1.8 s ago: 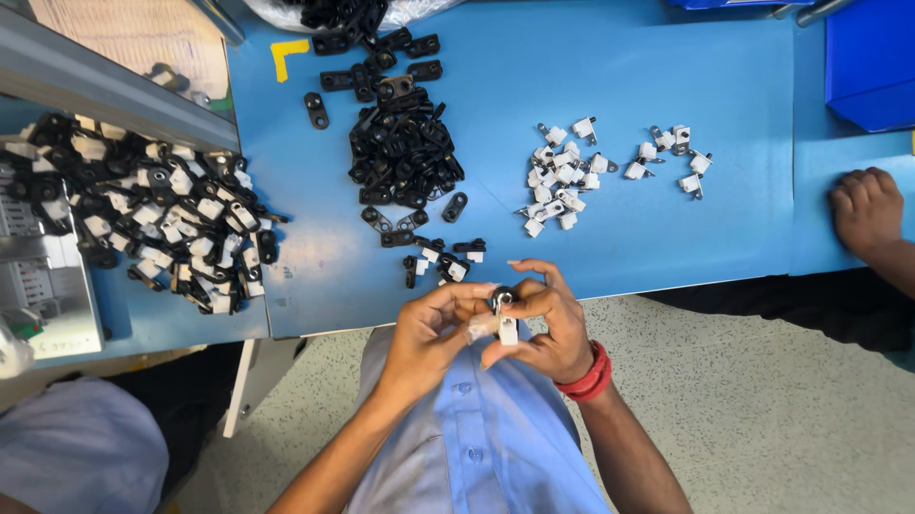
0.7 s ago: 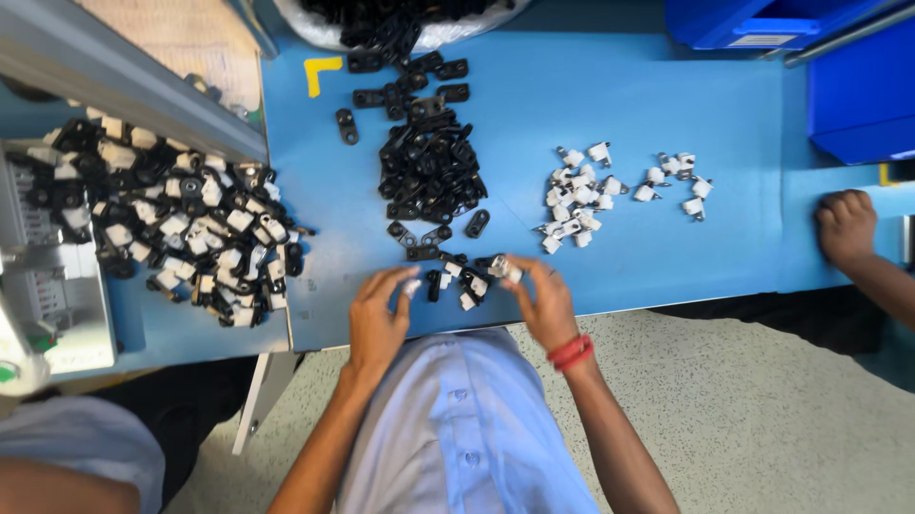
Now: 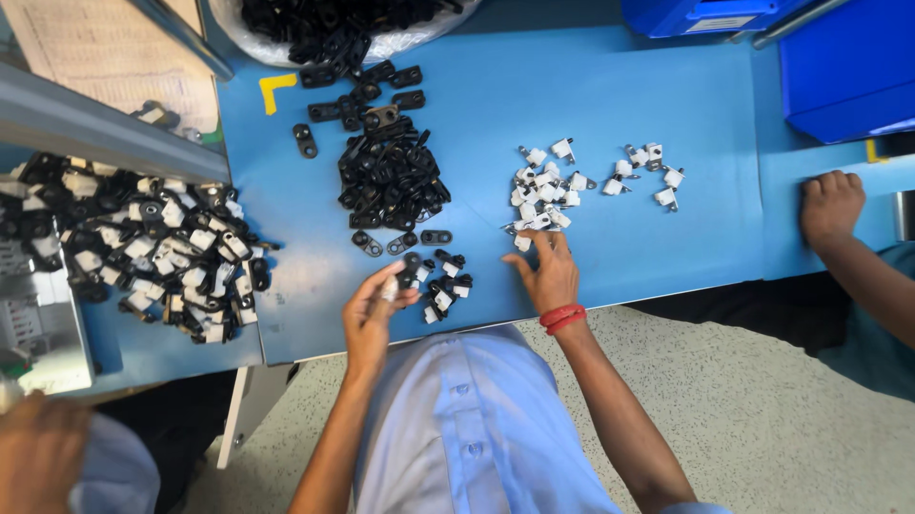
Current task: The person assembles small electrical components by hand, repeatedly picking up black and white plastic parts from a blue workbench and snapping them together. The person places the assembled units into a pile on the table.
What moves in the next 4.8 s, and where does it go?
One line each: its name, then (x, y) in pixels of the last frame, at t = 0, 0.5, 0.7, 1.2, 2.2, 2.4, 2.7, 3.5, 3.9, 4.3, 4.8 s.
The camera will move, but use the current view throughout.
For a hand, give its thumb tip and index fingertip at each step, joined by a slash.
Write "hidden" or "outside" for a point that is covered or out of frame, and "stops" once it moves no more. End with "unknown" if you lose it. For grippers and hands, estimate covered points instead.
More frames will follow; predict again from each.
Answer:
black two-hole plastic plate: (409, 268) (440, 286) (457, 293) (450, 348) (465, 351) (472, 320) (465, 304) (472, 308) (455, 328) (464, 330) (466, 318)
white plastic block with metal tab: (523, 243) (460, 307) (469, 284) (475, 343) (477, 331) (475, 311) (481, 317) (486, 325) (464, 347) (470, 350) (475, 339)
left hand: (392, 284)/(397, 264) (441, 300)/(432, 271) (450, 307)/(441, 277) (442, 323)/(460, 329) (453, 327)/(446, 322) (457, 328)/(449, 313) (456, 322)/(455, 291) (451, 319)/(459, 316) (452, 313)/(456, 320) (453, 316)/(455, 318) (437, 320)/(451, 305)
right hand: (510, 257)/(523, 235) (464, 315)/(457, 294) (479, 290)/(475, 263) (481, 337)/(483, 329) (481, 329)/(469, 314) (486, 315)/(469, 289) (474, 329)/(484, 294) (473, 329)/(491, 310) (467, 366)/(483, 334) (453, 361)/(465, 328) (458, 358)/(476, 324)

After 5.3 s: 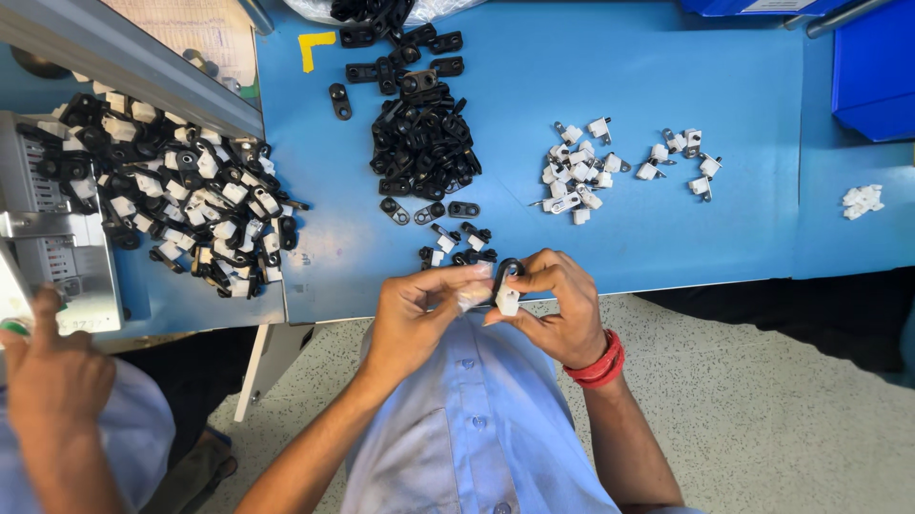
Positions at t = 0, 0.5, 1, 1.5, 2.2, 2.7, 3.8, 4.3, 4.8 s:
black two-hole plastic plate: (506, 277) (491, 298) (481, 298) (491, 278) (451, 284) (451, 284) (451, 284) hidden hidden
white plastic block with metal tab: (508, 298) (502, 294) (486, 304) (490, 280) (453, 276) (453, 276) (453, 276) hidden hidden
black two-hole plastic plate: (463, 210) (463, 210) (463, 210) (463, 210) (400, 261) (398, 261) (402, 255) (435, 279) (470, 257)
white plastic block with metal tab: (566, 201) (566, 201) (566, 201) (566, 201) (562, 203) (509, 244) (506, 261) (460, 280) (485, 261)
left hand: (465, 291)/(481, 267) (469, 280)/(481, 273) (461, 279)/(465, 274) (446, 243)/(456, 227) (399, 266)/(396, 253) (401, 258)/(401, 244) (403, 268)/(401, 255) (439, 283)/(429, 274) (459, 287)/(459, 251)
right hand: (485, 317)/(519, 283) (508, 302)/(495, 280) (484, 318)/(482, 287) (487, 294)/(494, 270) (557, 216)/(559, 197) (514, 240)/(519, 233) (509, 268)/(509, 261) (460, 299)/(453, 279) (479, 277)/(477, 253)

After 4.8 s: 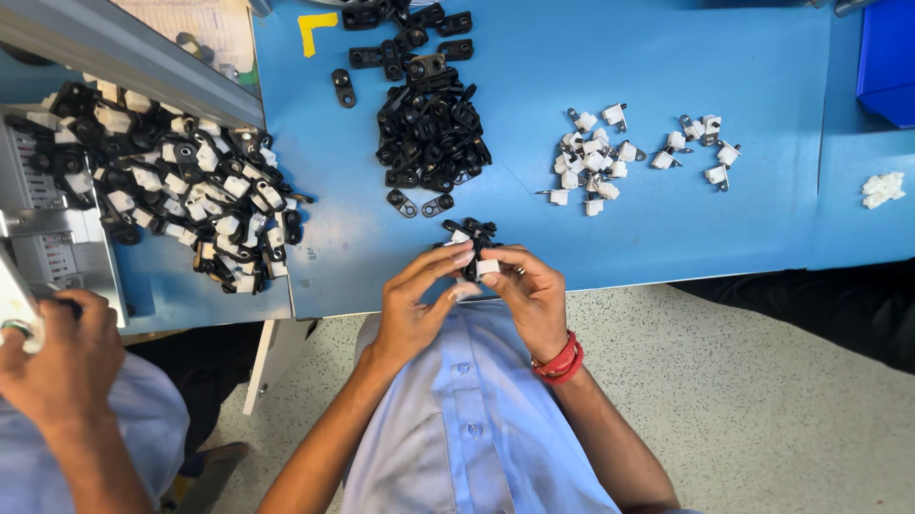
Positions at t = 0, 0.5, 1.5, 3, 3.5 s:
black two-hole plastic plate: (470, 266) (481, 286) (492, 271) (507, 276) (492, 298)
white plastic block with metal tab: (488, 267) (494, 278) (505, 283) (517, 293) (491, 321)
left hand: (464, 289)/(464, 252) (471, 292)/(468, 274) (478, 290)/(484, 262) (479, 287)/(492, 280) (485, 266)/(489, 283)
right hand: (485, 279)/(483, 255) (497, 286)/(489, 258) (498, 303)/(506, 261) (499, 299)/(536, 277) (485, 343)/(506, 307)

